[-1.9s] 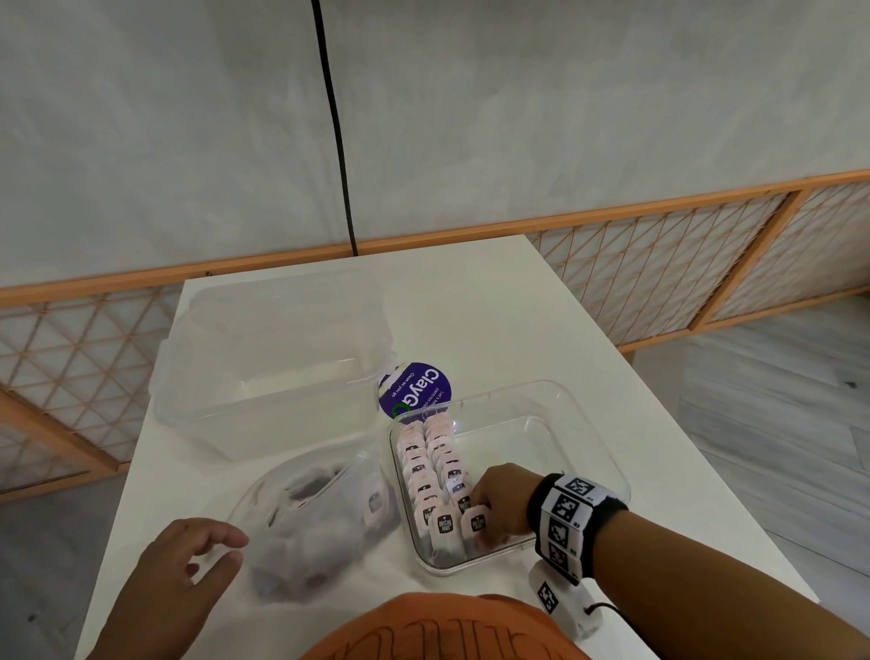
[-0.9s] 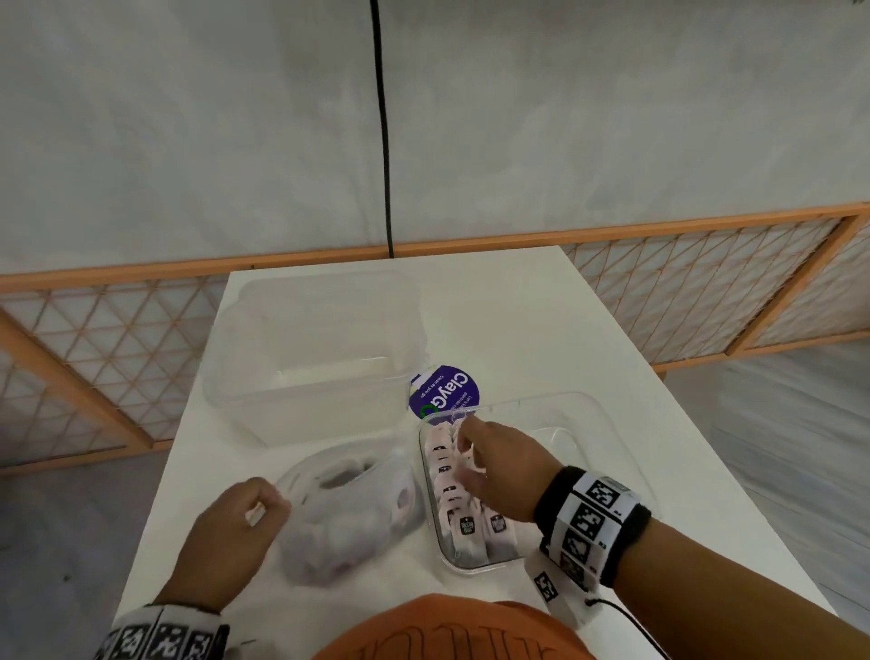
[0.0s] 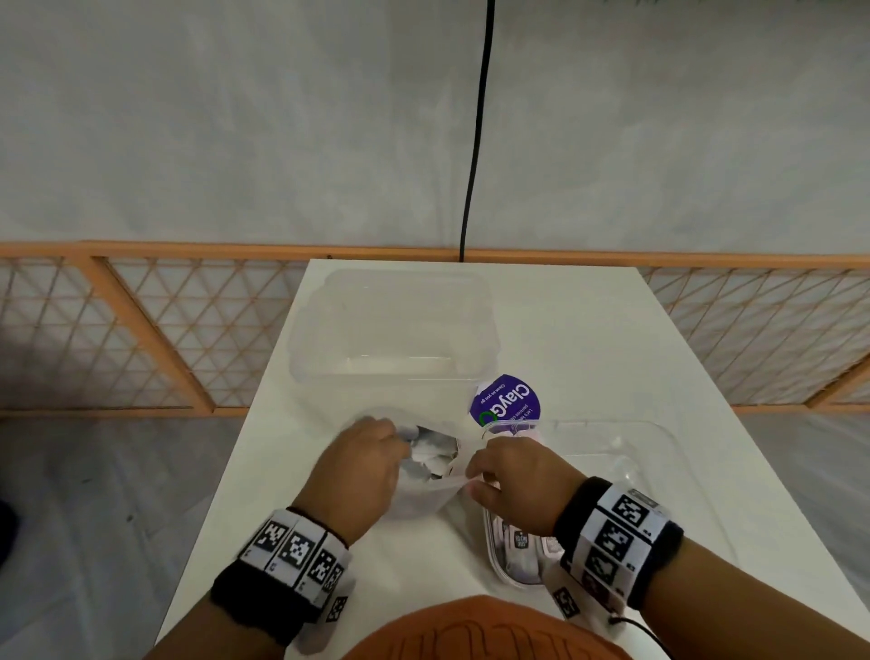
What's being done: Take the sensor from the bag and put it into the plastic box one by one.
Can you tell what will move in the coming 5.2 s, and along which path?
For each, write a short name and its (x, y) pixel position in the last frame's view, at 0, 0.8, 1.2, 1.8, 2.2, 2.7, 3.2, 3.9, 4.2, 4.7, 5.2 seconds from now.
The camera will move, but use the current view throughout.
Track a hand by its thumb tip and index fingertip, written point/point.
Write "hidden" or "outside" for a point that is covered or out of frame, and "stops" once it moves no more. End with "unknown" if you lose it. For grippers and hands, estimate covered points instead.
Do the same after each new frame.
pink-tagged sensor packet: hidden (428, 459) (452, 431) (470, 417) (504, 430) (519, 442) (484, 430) (486, 416) (485, 429) (477, 421) (482, 429)
pink-tagged sensor packet: hidden hidden hidden hidden hidden hidden (432, 402) (468, 387) (448, 387) (467, 393) (463, 406)
left hand: (388, 481)/(407, 467) (426, 466)/(422, 457) (445, 428)/(438, 419) (413, 386)/(425, 381) (420, 436)/(434, 441) (450, 435)/(449, 430) (434, 392)/(428, 408) (461, 403)/(445, 397) (436, 361)/(440, 366) (474, 377)/(490, 345) (471, 366)/(494, 342)
right hand: (465, 477)/(462, 471) (446, 456)/(435, 410) (452, 435)/(467, 427) (475, 397)/(481, 404) (508, 411)/(518, 422) (517, 430)/(531, 437) (492, 419)/(499, 418) (502, 397)/(498, 399) (491, 413)/(500, 415) (490, 405)/(495, 406) (492, 414)/(499, 411)

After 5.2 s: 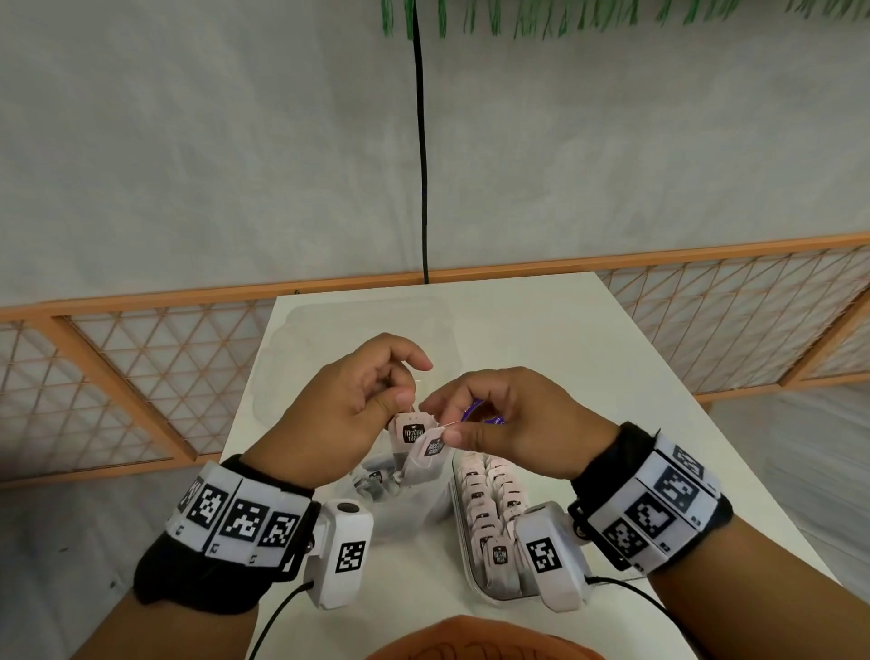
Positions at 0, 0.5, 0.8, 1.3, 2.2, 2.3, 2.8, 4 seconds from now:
pink-tagged sensor packet: (430, 453) (426, 445) (425, 444) (442, 448) (543, 445) (545, 458) (531, 461) (527, 462)
pink-tagged sensor packet: (409, 433) (418, 416) (415, 416) (430, 413) hidden hidden hidden hidden
left hand: (414, 392)/(432, 367) (418, 380)/(432, 354) (424, 383)/(433, 350) (440, 441)/(435, 346) (409, 441)/(394, 377) (401, 446)/(386, 390) (388, 463)/(381, 411) (368, 471)/(378, 468)
right hand: (441, 437)/(446, 433) (435, 434)/(448, 431) (433, 425)/(448, 421) (441, 417)/(451, 416) (545, 448)/(553, 448) (548, 463)/(554, 454) (535, 471)/(539, 459) (525, 487)/(530, 500)

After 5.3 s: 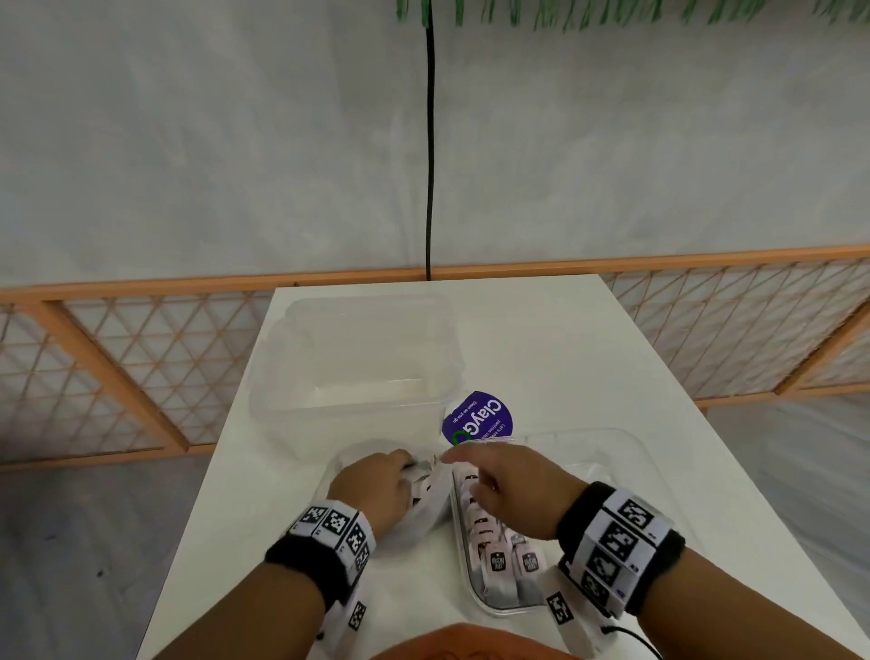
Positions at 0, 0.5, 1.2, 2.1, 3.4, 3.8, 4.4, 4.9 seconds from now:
pink-tagged sensor packet: hidden (408, 483) (486, 452) (460, 458) (533, 481) (530, 479) hidden hidden
pink-tagged sensor packet: hidden hidden (426, 479) (444, 431) hidden hidden hidden hidden
left hand: (409, 478)/(416, 460) (400, 454)/(391, 466) (430, 485)/(421, 493) (436, 433)/(448, 383) (420, 455)/(410, 391) (415, 461)/(408, 410) (426, 489)/(415, 466) (407, 449)/(400, 460)
right hand: (476, 481)/(443, 459) (457, 478)/(444, 468) (489, 426)/(489, 441) (455, 433)/(469, 442) (540, 485)/(544, 482) (534, 477)/(544, 481) (463, 497)/(436, 478) (449, 475)/(435, 445)

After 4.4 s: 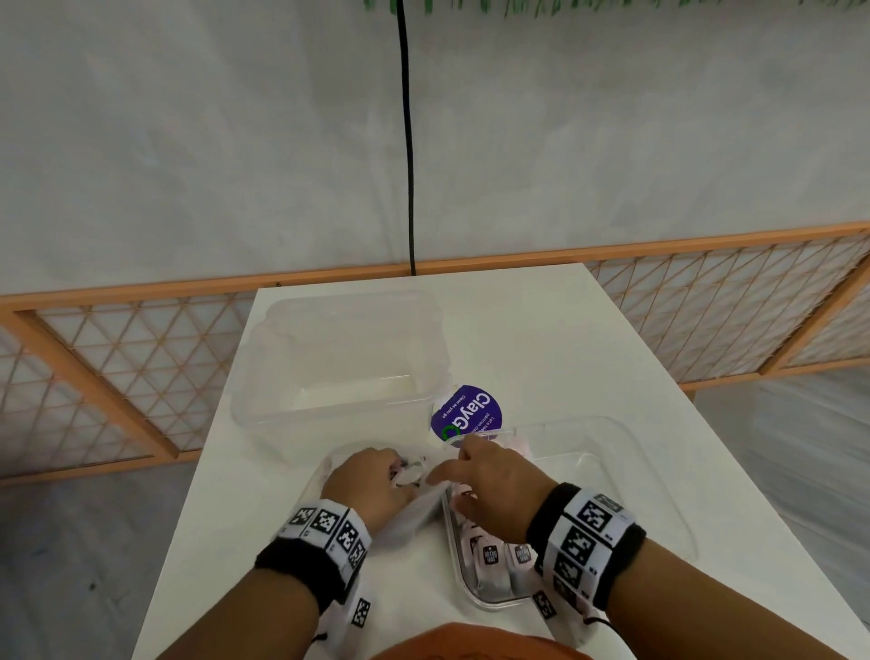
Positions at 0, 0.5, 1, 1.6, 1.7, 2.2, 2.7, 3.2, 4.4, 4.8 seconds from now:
translucent plastic bag: (408, 501) (388, 512) stops
pink-tagged sensor packet: hidden (405, 460) (409, 442) (434, 443) (436, 448) (432, 449) (427, 424) (432, 426) (532, 490) (531, 491)
pink-tagged sensor packet: hidden hidden (397, 428) (404, 417) (403, 416) (391, 409) (412, 396) (417, 397) hidden hidden
pink-tagged sensor packet: hidden hidden hidden (385, 472) (387, 470) (375, 468) (394, 468) (401, 471) (354, 494) (360, 489)
left hand: (417, 485)/(405, 464) (395, 447)/(389, 459) (402, 443)/(402, 450) (389, 418)/(393, 444) (386, 415)/(390, 444) (375, 407)/(374, 416) (401, 411)/(405, 416) (412, 417)/(413, 423) (365, 440)/(360, 457) (366, 440)/(364, 452)
right hand: (454, 492)/(426, 475) (438, 471)/(423, 442) (410, 434)/(413, 422) (439, 417)/(427, 401) (437, 423)/(420, 398) (435, 426)/(436, 428) (433, 403)/(439, 409) (435, 404)/(437, 398) (522, 489)/(544, 494) (541, 456)/(542, 457)

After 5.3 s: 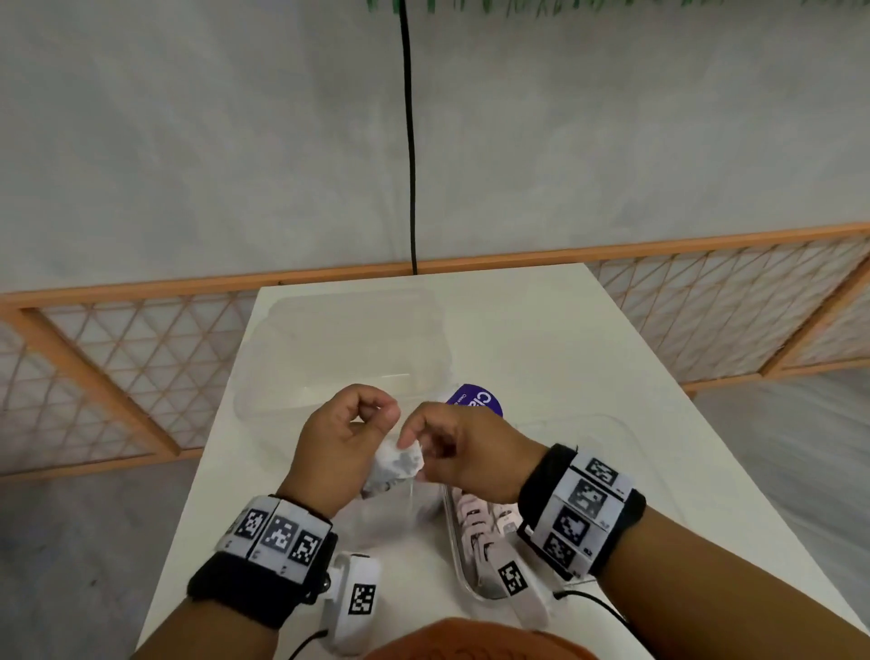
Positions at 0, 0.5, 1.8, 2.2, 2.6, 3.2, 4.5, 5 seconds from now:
pink-tagged sensor packet: (398, 461) (438, 463) (453, 435) (411, 423) (415, 425) (424, 407) (539, 508) (543, 517)
pink-tagged sensor packet: hidden hidden (384, 391) (404, 366) (390, 367) (407, 368) hidden hidden
left hand: (391, 408)/(392, 408) (358, 458)/(370, 467) (380, 398)/(379, 397) (404, 385)/(365, 320) (382, 374)/(375, 375) (389, 368)/(402, 386) (399, 454)/(387, 419) (390, 463)/(380, 431)
right hand: (413, 475)/(402, 450) (445, 451)/(458, 449) (459, 418)/(464, 425) (411, 406)/(422, 412) (415, 410)/(422, 407) (420, 382)/(447, 388) (546, 509)/(550, 508) (540, 499)/(553, 498)

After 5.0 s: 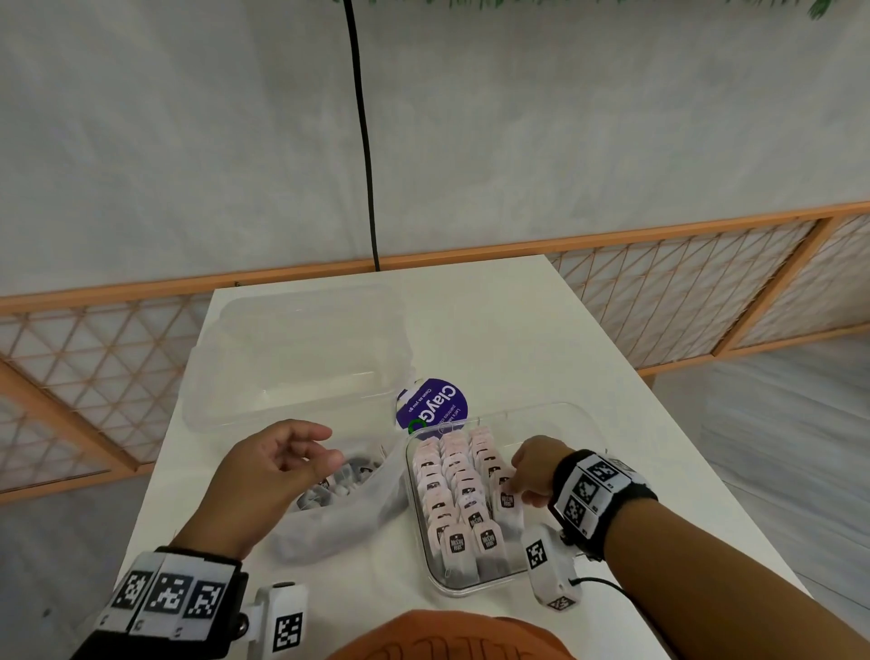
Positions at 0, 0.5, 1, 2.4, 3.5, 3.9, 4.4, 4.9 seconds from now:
pink-tagged sensor packet stack: hidden hidden hidden (364, 432) (365, 399) (370, 391) (439, 411) (519, 528)
pink-tagged sensor packet: hidden hidden hidden hidden (314, 385) (314, 388) (320, 406) (308, 433)
left hand: (345, 464)/(335, 432) (318, 465)/(327, 464) (342, 493)/(365, 482) (335, 403)/(338, 399) (350, 393)/(340, 361) (343, 390)/(353, 370) (349, 411)/(352, 389) (336, 439)/(340, 419)
right hand: (503, 488)/(516, 486) (514, 470)/(519, 456) (411, 474)/(378, 455) (363, 393)/(335, 408) (365, 387)/(382, 392) (370, 381)/(392, 382) (436, 405)/(451, 409) (527, 522)/(528, 521)

